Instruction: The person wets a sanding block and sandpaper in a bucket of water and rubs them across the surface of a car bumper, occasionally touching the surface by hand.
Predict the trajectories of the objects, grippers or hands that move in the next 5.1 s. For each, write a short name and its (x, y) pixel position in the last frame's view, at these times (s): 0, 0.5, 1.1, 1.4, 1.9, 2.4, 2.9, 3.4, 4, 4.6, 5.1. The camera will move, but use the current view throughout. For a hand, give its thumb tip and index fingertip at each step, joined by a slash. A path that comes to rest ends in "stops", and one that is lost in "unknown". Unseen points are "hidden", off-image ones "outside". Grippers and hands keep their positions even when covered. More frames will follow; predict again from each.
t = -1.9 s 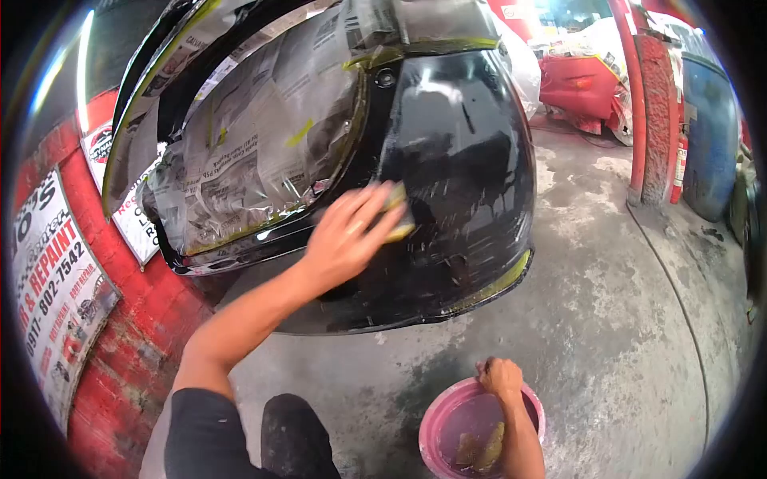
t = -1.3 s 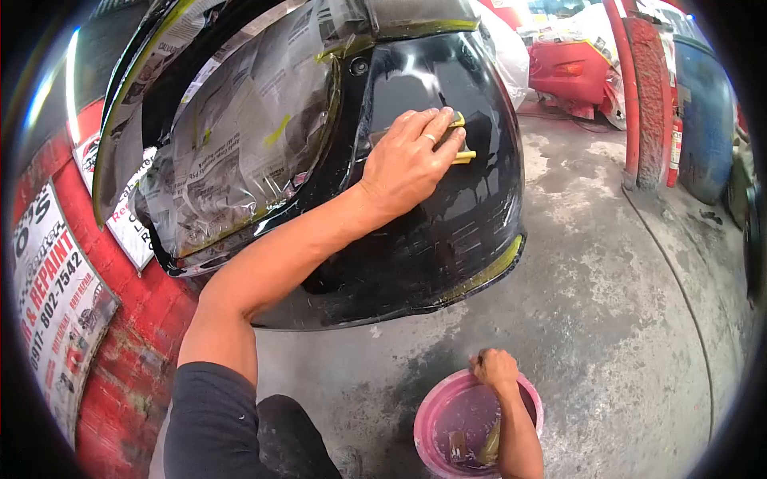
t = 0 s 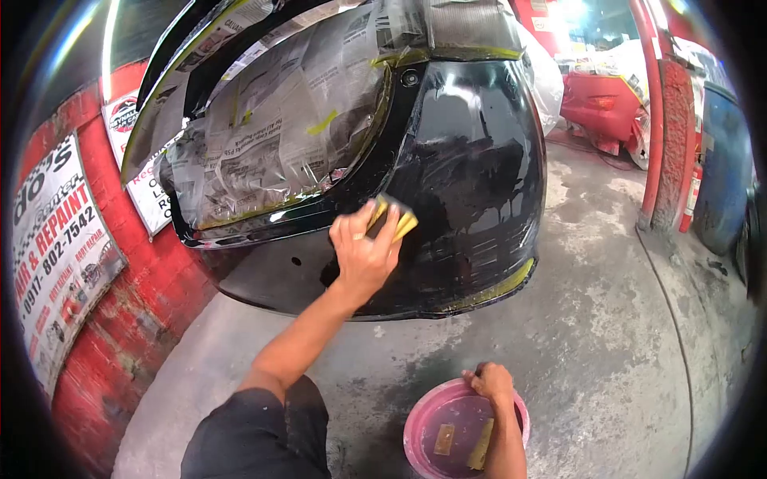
yellow sanding block: (399, 220) (434, 168) (419, 216) (478, 218) (406, 261) (469, 239) (504, 235) (410, 247) (397, 216) (389, 225) (406, 200)
gray sandpaper sheet: (391, 206) (430, 154) (424, 207) (484, 209) (412, 257) (473, 230) (506, 228) (415, 241) (398, 207) (394, 215) (412, 190)
left hand: (396, 228)/(397, 202) (411, 194)/(427, 163) (400, 213)/(432, 200) (453, 220)/(483, 207) (397, 258)/(424, 249) (445, 250)/(466, 237) (474, 250)/(496, 236) (381, 262)/(399, 246) (376, 238)/(389, 215) (381, 235)/(397, 211) (391, 216)/(405, 192)

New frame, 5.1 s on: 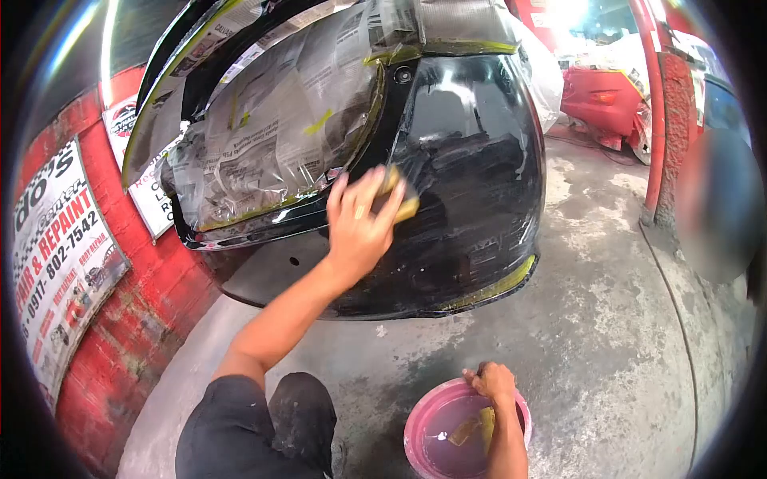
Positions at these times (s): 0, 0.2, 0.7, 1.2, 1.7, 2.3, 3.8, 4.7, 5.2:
yellow sanding block: (400, 198) (411, 188) (394, 223) (439, 174) (483, 182) (411, 283) (446, 377) (483, 412) (494, 269)
gray sandpaper sheet: (406, 188) (413, 175) (397, 211) (439, 162) (482, 172) (412, 276) (439, 397) (469, 319) (485, 266)
left hand: (387, 214)/(399, 189) (393, 205)/(407, 177) (381, 234)/(394, 210) (414, 199)/(436, 173) (450, 204)/(476, 183) (407, 278)/(424, 267) (455, 379)/(444, 363) (385, 198)/(397, 166) (421, 185)/(434, 171)
right hand: (466, 373)/(482, 379) (466, 374)/(481, 379) (467, 375)/(481, 379) (467, 375)/(481, 379) (465, 375)/(479, 379) (465, 376)/(480, 380) (437, 401)/(458, 383) (461, 431)/(468, 429) (464, 271)/(486, 271)

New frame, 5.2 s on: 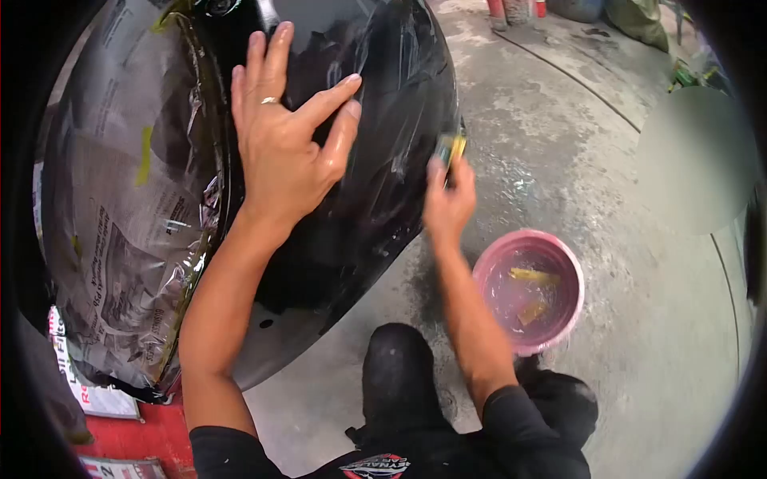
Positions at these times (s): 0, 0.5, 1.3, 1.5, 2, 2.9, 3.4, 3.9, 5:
yellow sanding block: (455, 147) (464, 141) (461, 166) (472, 117) (469, 140) (466, 83) (450, 155) (453, 164) (447, 176)
gray sandpaper sheet: (443, 151) (455, 135) (450, 161) (464, 112) (459, 136) (460, 83) (439, 150) (442, 163) (440, 173)
left hand: (346, 111)/(355, 81) (323, 122)/(339, 96) (329, 131)/(342, 98) (324, 129)/(339, 95) (332, 124)/(340, 94) (333, 119)/(341, 95) (312, 94)/(327, 69) (299, 91)/(294, 66) (323, 108)/(320, 70)
right hand: (429, 170)/(446, 154) (442, 151)/(455, 139) (449, 160)/(461, 150) (458, 130)/(465, 125) (458, 135)/(465, 128) (460, 99)/(461, 91) (433, 162)/(450, 145) (425, 177)/(443, 165) (425, 197)/(437, 187)

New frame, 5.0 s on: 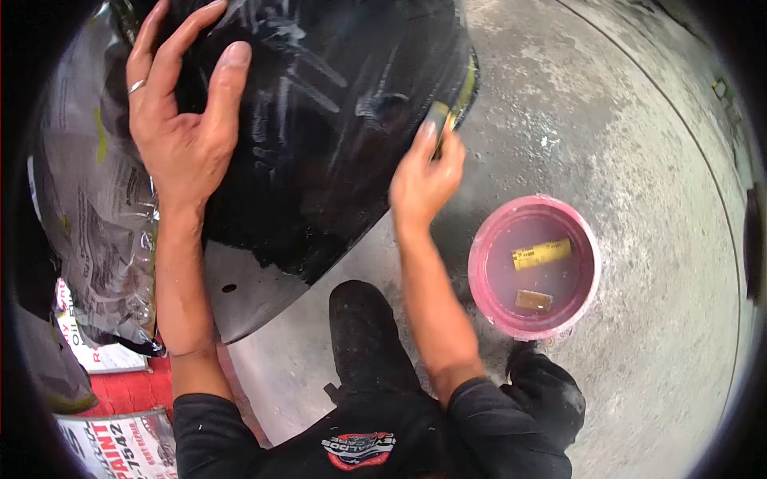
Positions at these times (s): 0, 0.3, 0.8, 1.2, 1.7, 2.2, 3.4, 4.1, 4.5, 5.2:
yellow sanding block: (445, 122) (431, 144) (480, 47) (480, 43) (470, 85) (403, 171) (350, 159) (283, 35) (242, 157) (252, 162)
gray sandpaper sheet: (436, 119) (418, 140) (476, 49) (471, 42) (457, 81) (394, 161) (337, 138) (262, 24) (224, 143) (235, 150)
left hand: (238, 47)/(225, 4) (236, 50)/(224, 7) (234, 49)/(228, 7) (216, 45)/(219, 10) (192, 41)/(193, 1) (197, 42)/(195, 3) (180, 43)/(177, 7) (184, 47)/(174, 17) (180, 52)/(178, 19) (153, 52)/(148, 20)
right hand: (414, 147)/(432, 135) (406, 158)/(427, 139) (469, 65)/(474, 57) (463, 67)/(475, 56) (437, 91)/(458, 81) (395, 159)/(423, 142) (342, 159)/(354, 126) (260, 102)/(251, 58) (240, 173)/(216, 145) (264, 159)/(243, 130)

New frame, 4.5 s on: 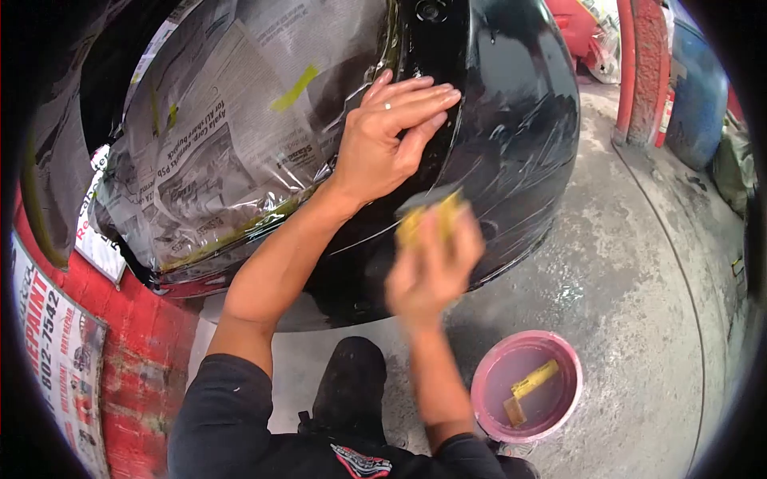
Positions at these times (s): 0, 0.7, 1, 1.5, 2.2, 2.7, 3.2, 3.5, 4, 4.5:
yellow sanding block: (431, 219) (431, 225) (561, 179) (533, 232) (551, 231) (524, 254) (508, 262) (547, 234) (519, 222) (585, 132)
gray sandpaper sheet: (424, 201) (424, 209) (550, 170) (525, 223) (540, 231) (517, 247) (504, 252) (542, 227) (514, 210) (574, 127)
left hand: (438, 119)/(455, 99) (433, 106)/(443, 78) (460, 169)/(482, 116) (458, 160)/(479, 115) (465, 172)/(496, 152) (467, 172)/(497, 152) (464, 171)/(492, 151) (465, 158)/(492, 144) (455, 131)/(463, 75) (443, 121)/(456, 76)
right hand: (416, 225)/(426, 201) (433, 226)/(444, 204) (525, 198)/(547, 182) (510, 234)/(531, 225) (524, 239)/(540, 237) (504, 251)/(521, 248) (507, 253)/(526, 247) (540, 229)/(553, 223) (517, 217)/(540, 201) (557, 156)/(574, 138)

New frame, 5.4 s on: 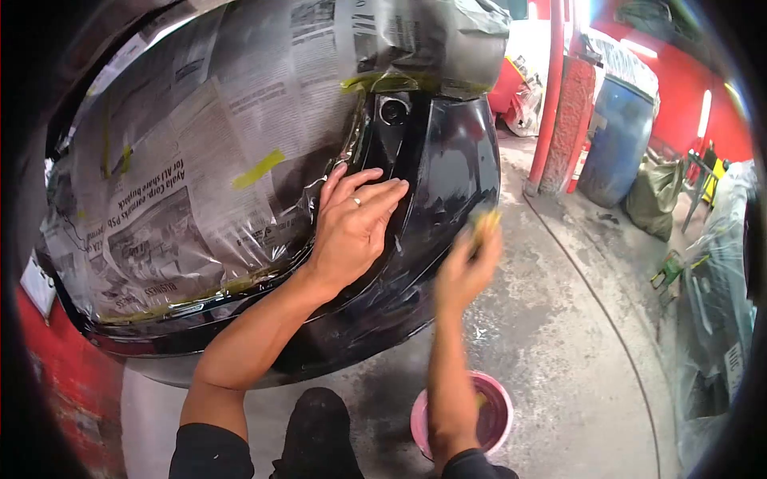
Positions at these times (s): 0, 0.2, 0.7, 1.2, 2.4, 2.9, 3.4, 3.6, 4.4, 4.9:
yellow sanding block: (484, 226) (445, 262) (437, 229) (425, 278) (502, 307) (466, 376) (454, 385) (449, 389) (435, 400) (434, 399)
gray sandpaper sheet: (477, 217) (434, 256) (428, 219) (415, 269) (496, 302) (467, 371) (457, 382) (446, 381) (497, 145) (472, 291)
left hand: (384, 204)/(401, 183) (374, 216)/(404, 187) (373, 210)/(402, 185) (400, 223)/(408, 185) (440, 270)/(458, 236) (474, 385)/(461, 363) (452, 387)/(450, 379) (446, 383)/(446, 377) (433, 408)/(433, 399) (432, 410)/(429, 404)
right hand: (460, 236)/(475, 221) (427, 268)/(443, 251) (401, 258)/(425, 236) (416, 275)/(434, 259) (512, 282)/(503, 271) (470, 383)/(456, 363) (467, 396)/(457, 390) (476, 378)/(471, 376) (507, 161)/(503, 136) (487, 298)/(482, 280)

